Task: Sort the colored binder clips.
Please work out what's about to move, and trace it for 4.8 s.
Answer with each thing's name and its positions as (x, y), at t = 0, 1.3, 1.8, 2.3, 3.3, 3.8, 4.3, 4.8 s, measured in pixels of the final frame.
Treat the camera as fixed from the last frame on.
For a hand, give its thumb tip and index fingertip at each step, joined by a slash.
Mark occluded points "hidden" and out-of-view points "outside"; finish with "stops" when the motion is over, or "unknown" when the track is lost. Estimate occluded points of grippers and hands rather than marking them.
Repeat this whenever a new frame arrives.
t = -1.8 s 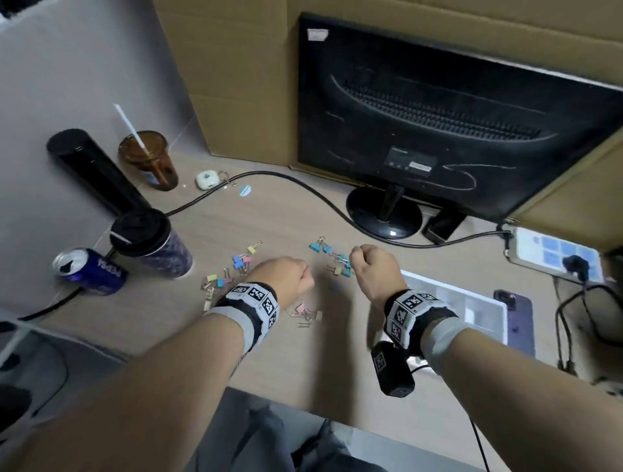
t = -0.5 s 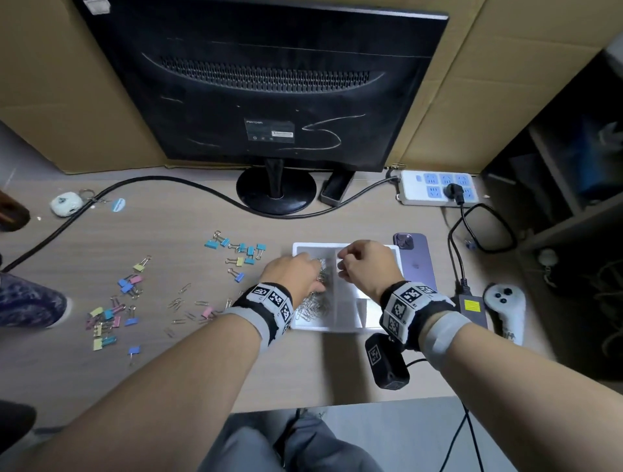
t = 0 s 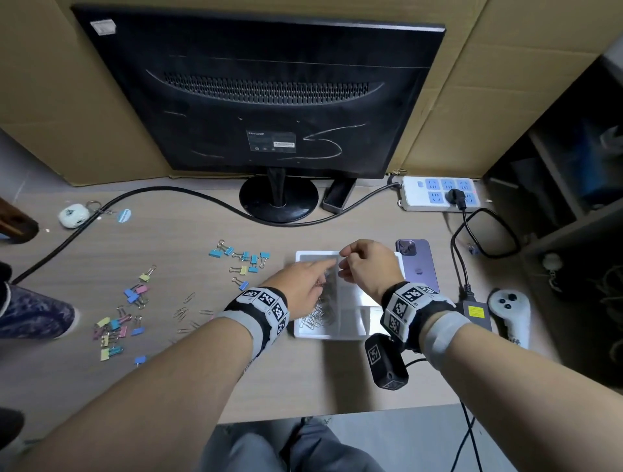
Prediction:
small bunch of silver paper clips: (183, 309) (169, 286) hidden hidden (171, 313) (172, 319) (172, 325) (173, 331)
left hand: (320, 286)/(336, 257) (120, 310)/(118, 306) (127, 306)/(123, 309) (115, 314)/(112, 315) (171, 342)/(168, 343) (153, 350)/(163, 338) (161, 358)/(163, 361) (168, 360)/(163, 367)
right hand: (358, 258)/(343, 259) (177, 294)/(171, 295) (177, 323)/(173, 312) (186, 293)/(185, 288) (189, 307)/(186, 309) (196, 327)/(196, 328) (197, 326)/(195, 325) (185, 328)/(188, 325)

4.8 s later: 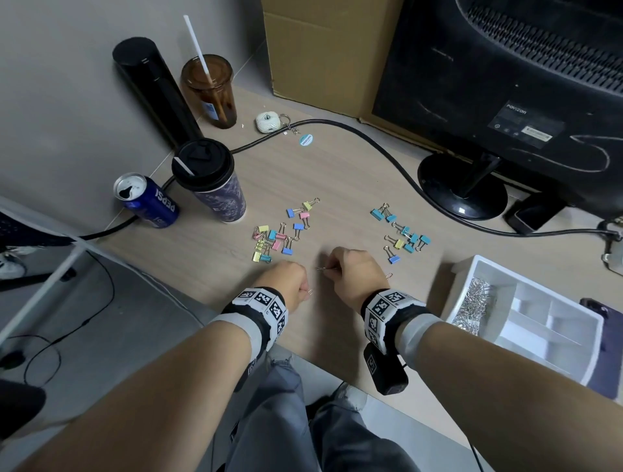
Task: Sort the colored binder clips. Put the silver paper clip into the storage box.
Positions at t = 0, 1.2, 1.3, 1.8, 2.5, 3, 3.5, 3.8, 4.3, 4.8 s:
pink binder clip: (354, 276) (354, 276) (354, 276) (354, 276) (354, 276) hidden hidden hidden (349, 275) (308, 244)
yellow binder clip: hidden (380, 288) (380, 288) (380, 288) (380, 288) (380, 288) (380, 288) (375, 286) (377, 270) (378, 261)
small bunch of silver paper clips: (324, 269) (404, 247) (450, 252) (507, 304) (521, 296) (495, 310) hidden hidden hidden hidden
silver paper clip: hidden (355, 267) (393, 265) hidden hidden hidden hidden hidden hidden hidden
left hand: (308, 291)/(300, 294) (359, 267)/(357, 273) (399, 268)/(395, 272) (490, 304)/(484, 311) (494, 310)/(483, 311) (487, 301)/(485, 300) (358, 266)/(372, 264) (352, 270)/(362, 267) (351, 275)/(345, 269) (310, 244)/(305, 239)
right hand: (330, 270)/(333, 269) (404, 255)/(402, 254) (449, 261)/(448, 261) (504, 314)/(499, 309) (522, 301)/(516, 301) (518, 280)/(514, 281) (405, 290)/(399, 285) (372, 299)/(379, 281) (375, 277)/(380, 272) (384, 252)/(383, 249)

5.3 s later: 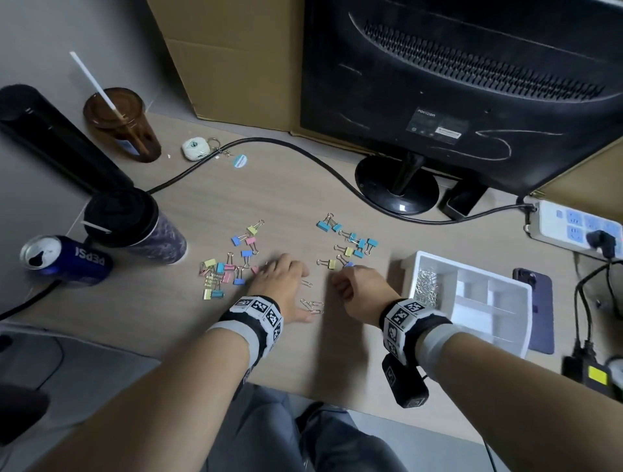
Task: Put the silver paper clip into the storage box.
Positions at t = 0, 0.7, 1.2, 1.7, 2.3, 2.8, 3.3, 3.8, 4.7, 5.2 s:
few silver paper clips: (311, 305) (310, 300) (313, 303) (309, 304) (359, 265) (428, 299) hidden hidden hidden hidden
silver paper clip: hidden hidden hidden (301, 306) (329, 299) (412, 303) hidden hidden hidden hidden
left hand: (315, 316)/(306, 273) (313, 315)/(309, 291) (313, 312)/(308, 306) (297, 306)/(293, 306) (326, 300)/(319, 301) (409, 300)/(403, 299) (433, 305)/(432, 309) (428, 302)/(425, 301) (223, 277)/(228, 259) (211, 286)/(215, 267)
right hand: (351, 297)/(333, 288) (338, 307)/(328, 301) (321, 313)/(316, 296) (322, 307)/(323, 303) (364, 274)/(376, 280) (446, 304)/(451, 309) (462, 297)/(464, 299) (442, 272)/(442, 275) (305, 296)/(303, 278) (295, 300)/(292, 278)

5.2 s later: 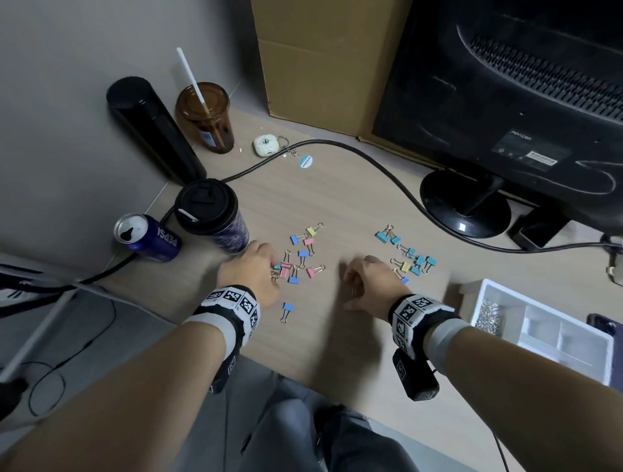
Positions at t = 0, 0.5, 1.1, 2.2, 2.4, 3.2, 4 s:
silver paper clip: hidden hidden hidden (353, 286) (349, 276) hidden (390, 273)
left hand: (270, 281)/(276, 264) (285, 279)/(276, 267) (294, 275)/(282, 266) (307, 278)/(298, 272) (296, 282)/(297, 283) (296, 287)/(298, 278) (309, 271)/(325, 273)
right hand: (347, 308)/(347, 286) (354, 300)/(352, 296) (351, 291)/(345, 287) (369, 303)/(368, 288) (357, 299)/(352, 281) (375, 286)/(372, 283) (396, 268)/(390, 273)

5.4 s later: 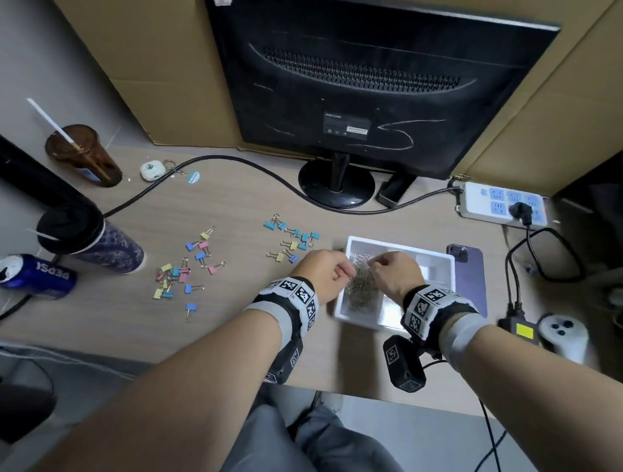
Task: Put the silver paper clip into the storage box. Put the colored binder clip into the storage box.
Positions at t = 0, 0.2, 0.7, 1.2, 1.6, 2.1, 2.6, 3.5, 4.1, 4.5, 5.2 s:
bunch of mixed-color binder clips: (175, 277) (175, 277) (175, 277) (176, 273) (176, 270) (188, 267) (198, 265) (204, 264) (208, 262) (205, 266) (201, 271)
bunch of mostly teal binder clips: (297, 239) (297, 239) (297, 239) (287, 234) (279, 242) (269, 253) (269, 255) (237, 252) (231, 257) (235, 265) (242, 263)
left hand: (342, 278)/(352, 277) (358, 280)/(366, 281) (326, 282)/(330, 281) (175, 283)/(176, 280) (203, 304)/(172, 263) (207, 299)/(185, 252) (213, 306)/(198, 250) (215, 300)/(206, 231) (219, 282)/(214, 246) (217, 283)/(211, 263) (211, 280)/(212, 270)
right hand: (375, 266)/(370, 276) (392, 264)/(378, 268) (366, 242)/(357, 238) (279, 260)/(304, 232) (262, 264)/(277, 245) (269, 244)/(278, 233) (275, 261)/(283, 241) (235, 289)/(238, 234) (226, 279)/(222, 244) (226, 282)/(229, 258) (238, 270)/(235, 269)

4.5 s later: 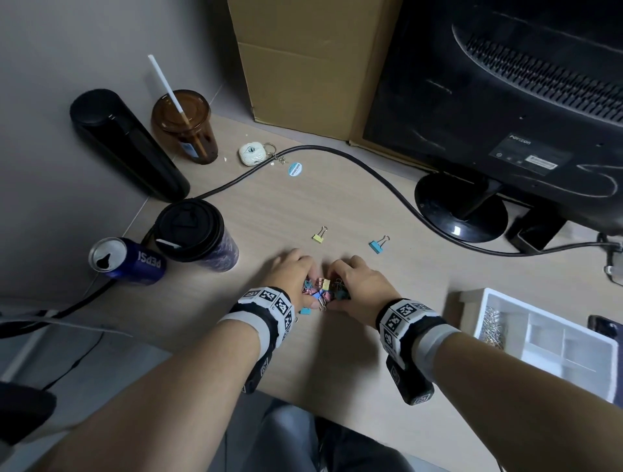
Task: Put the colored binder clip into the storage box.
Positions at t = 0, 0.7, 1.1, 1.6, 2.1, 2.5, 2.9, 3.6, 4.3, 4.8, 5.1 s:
bunch of mixed-color binder clips: (311, 287) (306, 288) (306, 292) (316, 284) (467, 309) (502, 341) (501, 340) (498, 339) (496, 336) (500, 347) (500, 347)
bunch of mostly teal binder clips: (338, 287) (347, 287) (356, 287) (372, 282) (534, 318) (544, 360) (531, 357) (532, 353) (516, 356) stops
left hand: (318, 305)/(314, 280) (311, 300)/(313, 290) (310, 302)/(310, 294) (326, 293)/(321, 281) (496, 337)/(491, 321) (544, 374)/(540, 359) (549, 375)/(546, 363) (550, 379)/(548, 367) (555, 375)/(556, 358) (562, 376)/(592, 381) (535, 353)/(540, 354)
right hand: (329, 307)/(332, 278) (344, 296)/(340, 294) (352, 297)/(346, 295) (367, 292)/(362, 294) (537, 323)/(534, 320) (563, 373)/(561, 368) (559, 376)/(555, 365) (572, 372)/(573, 356) (608, 375)/(602, 372) (617, 373)/(610, 367) (580, 329)/(573, 326)

